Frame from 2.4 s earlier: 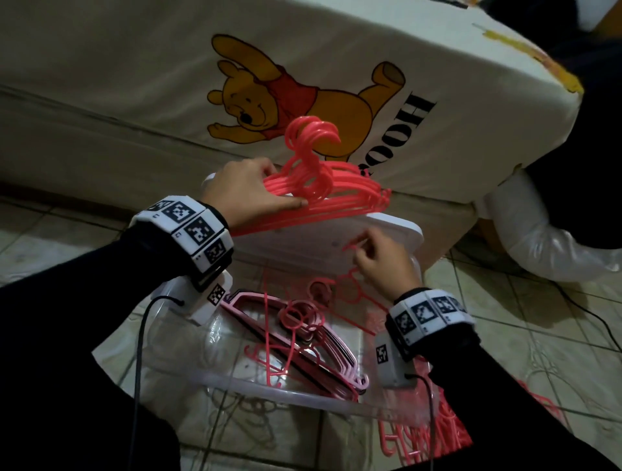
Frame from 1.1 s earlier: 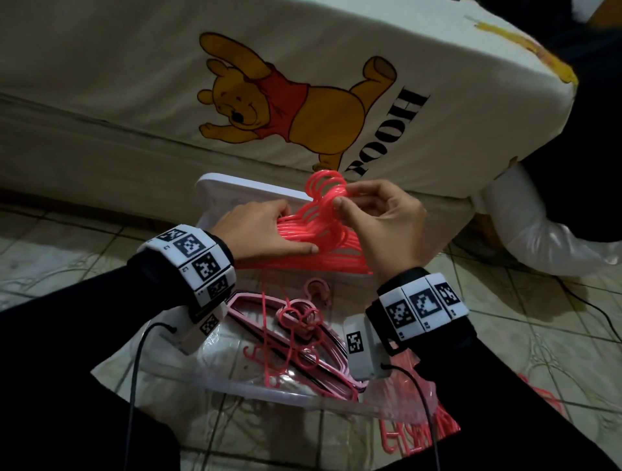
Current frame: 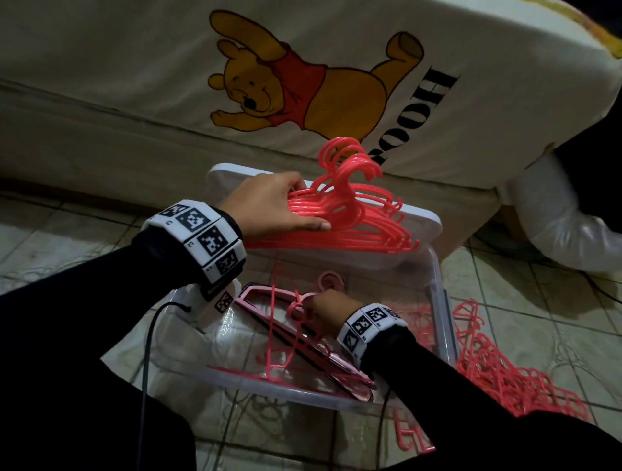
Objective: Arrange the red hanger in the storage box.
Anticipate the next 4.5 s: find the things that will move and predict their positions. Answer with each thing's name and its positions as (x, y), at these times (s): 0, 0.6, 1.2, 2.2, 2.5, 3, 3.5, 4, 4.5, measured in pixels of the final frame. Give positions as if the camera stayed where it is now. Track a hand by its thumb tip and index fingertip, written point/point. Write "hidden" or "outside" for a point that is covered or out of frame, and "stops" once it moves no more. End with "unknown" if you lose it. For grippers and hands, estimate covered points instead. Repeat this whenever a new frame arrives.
neat stack of red hangers: (338, 214) (331, 171) (325, 180) (329, 215) (333, 217) (333, 229) (340, 223) (337, 209) (346, 221)
red plastic hanger: (286, 316) (345, 304) (348, 258) (343, 224) hidden hidden hidden hidden hidden
red plastic hanger: hidden hidden hidden hidden hidden hidden (307, 280) (321, 287) (353, 228)
left hand: (331, 225)/(308, 202) (331, 181)/(294, 167) (327, 188)/(291, 173) (309, 222)/(299, 207) (306, 222)/(302, 204) (302, 234)/(303, 217) (324, 245)/(312, 210) (330, 233)/(308, 194) (336, 243)/(313, 205)
right hand: (307, 318)/(311, 319) (363, 256)/(358, 243) (357, 215)/(362, 199) (397, 215)/(399, 234) (359, 286)/(358, 284) (329, 306)/(329, 277) (319, 280)/(321, 269) (359, 285)/(346, 280) (403, 239)/(401, 233)

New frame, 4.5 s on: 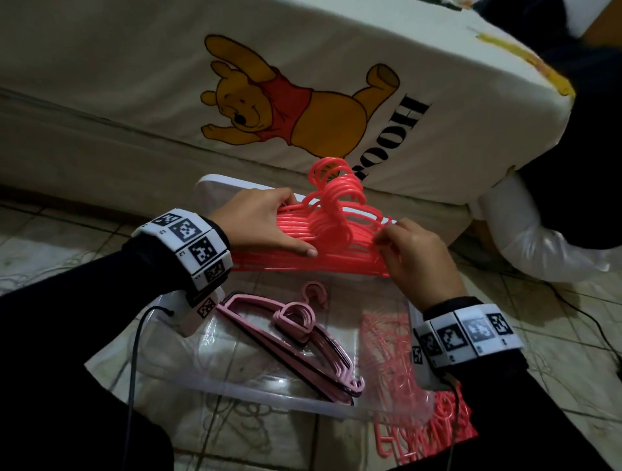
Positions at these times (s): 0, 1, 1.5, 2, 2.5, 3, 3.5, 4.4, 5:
neat stack of red hangers: (328, 231) (328, 253) (311, 236) (316, 239) (320, 235) (320, 221) (314, 210) (304, 193) (317, 236)
red plastic hanger: (256, 386) (256, 386) (256, 386) (256, 386) (259, 361) (302, 307) (325, 298) (311, 283) (320, 256)
left hand: (318, 251)/(298, 216) (291, 244)/(289, 226) (273, 232)/(270, 222) (276, 234)/(279, 224) (284, 233)/(283, 222) (287, 220)/(286, 203) (280, 213)/(285, 198) (289, 211)/(271, 187) (309, 251)/(290, 226)
right hand: (381, 248)/(379, 243) (354, 258)/(350, 248) (339, 341)/(354, 328) (284, 383)/(273, 374) (262, 345)/(258, 342) (310, 293)/(300, 287) (338, 289)/(324, 281) (313, 267)/(320, 268) (334, 235)/(342, 241)

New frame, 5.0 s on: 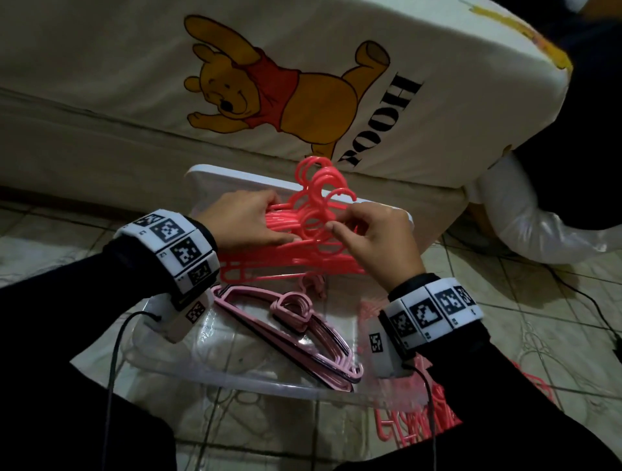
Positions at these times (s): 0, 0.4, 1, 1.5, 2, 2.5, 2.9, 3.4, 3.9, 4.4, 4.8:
neat stack of red hangers: (309, 223) (311, 230) (314, 228) (313, 232) (315, 231) (315, 232) (319, 218) (306, 176) (314, 190) stops
red plastic hanger: (252, 374) (252, 374) (252, 374) (252, 374) (252, 374) (246, 365) (265, 297) (311, 286) (343, 219) (342, 219) (344, 211)
left hand: (301, 239)/(282, 214) (308, 252)/(285, 218) (277, 231)/(274, 212) (273, 234)/(275, 212) (279, 234)/(278, 211) (276, 234)/(278, 211) (279, 220)/(281, 195) (272, 187)/(268, 155) (299, 212)/(283, 181) (317, 212)/(286, 182) (318, 208)/(286, 182)
right hand: (326, 222)/(334, 227) (323, 226)/(327, 231) (304, 297)/(314, 295) (293, 374)/(271, 363) (269, 373)/(262, 367) (254, 367)/(238, 362) (259, 312)/(260, 310) (302, 301)/(298, 288) (369, 200)/(368, 206) (363, 200)/(368, 210) (365, 194)/(367, 202)

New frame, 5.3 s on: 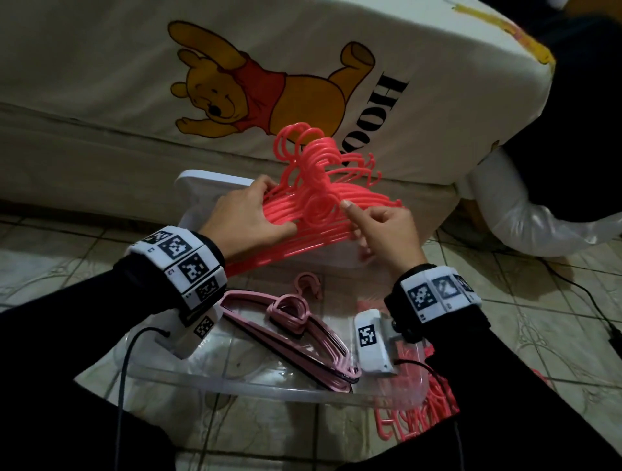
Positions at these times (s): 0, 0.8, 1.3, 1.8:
neat stack of red hangers: (313, 209) (315, 254) (309, 269) (310, 268)
left hand: (299, 224)/(285, 190) (298, 262)/(284, 248) (288, 272)/(276, 265) (290, 273)/(277, 264)
right hand: (343, 201)/(354, 228) (340, 250)/(340, 241) (317, 283)/(327, 267) (331, 271)/(333, 262)

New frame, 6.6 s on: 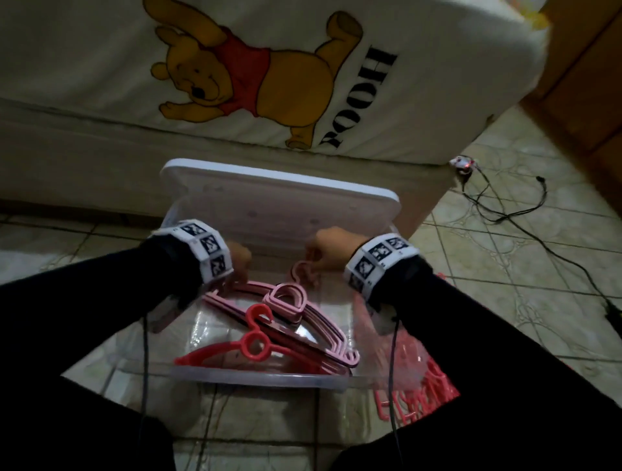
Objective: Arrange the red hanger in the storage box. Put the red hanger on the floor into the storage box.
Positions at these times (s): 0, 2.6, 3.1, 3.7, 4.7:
tangled bunch of red hangers: (423, 379) (455, 379) (453, 385) (452, 391) (461, 388)
left hand: (238, 280)/(234, 287) (444, 359)/(413, 331) (439, 370)/(421, 345) (438, 383)/(417, 345) (473, 389)/(427, 339)
right hand: (308, 265)/(307, 261) (472, 412)/(522, 408) (488, 417)/(532, 431) (485, 419)/(505, 428) (486, 405)/(504, 411)

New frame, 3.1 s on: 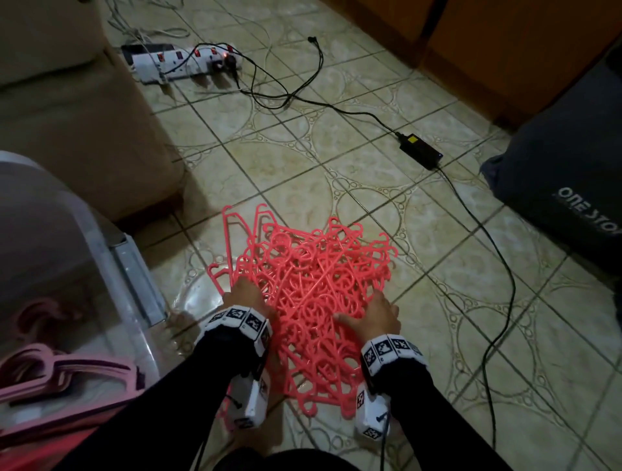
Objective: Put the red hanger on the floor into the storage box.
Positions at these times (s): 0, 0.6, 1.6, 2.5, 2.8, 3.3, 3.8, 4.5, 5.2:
tangled bunch of red hangers: (309, 296) (311, 301) (315, 294) (318, 281) (320, 245) (274, 112) hidden outside outside
left hand: (275, 304)/(249, 291) (281, 315)/(248, 291) (307, 301)/(254, 279) (314, 289)/(273, 266) (323, 248)/(253, 203) (276, 110)/(163, 38) unknown
right hand: (334, 313)/(374, 293) (332, 318)/(354, 308) (322, 308)/(348, 294) (316, 299)/(345, 273) (328, 261)/(350, 242) (284, 139)/(322, 98) unknown

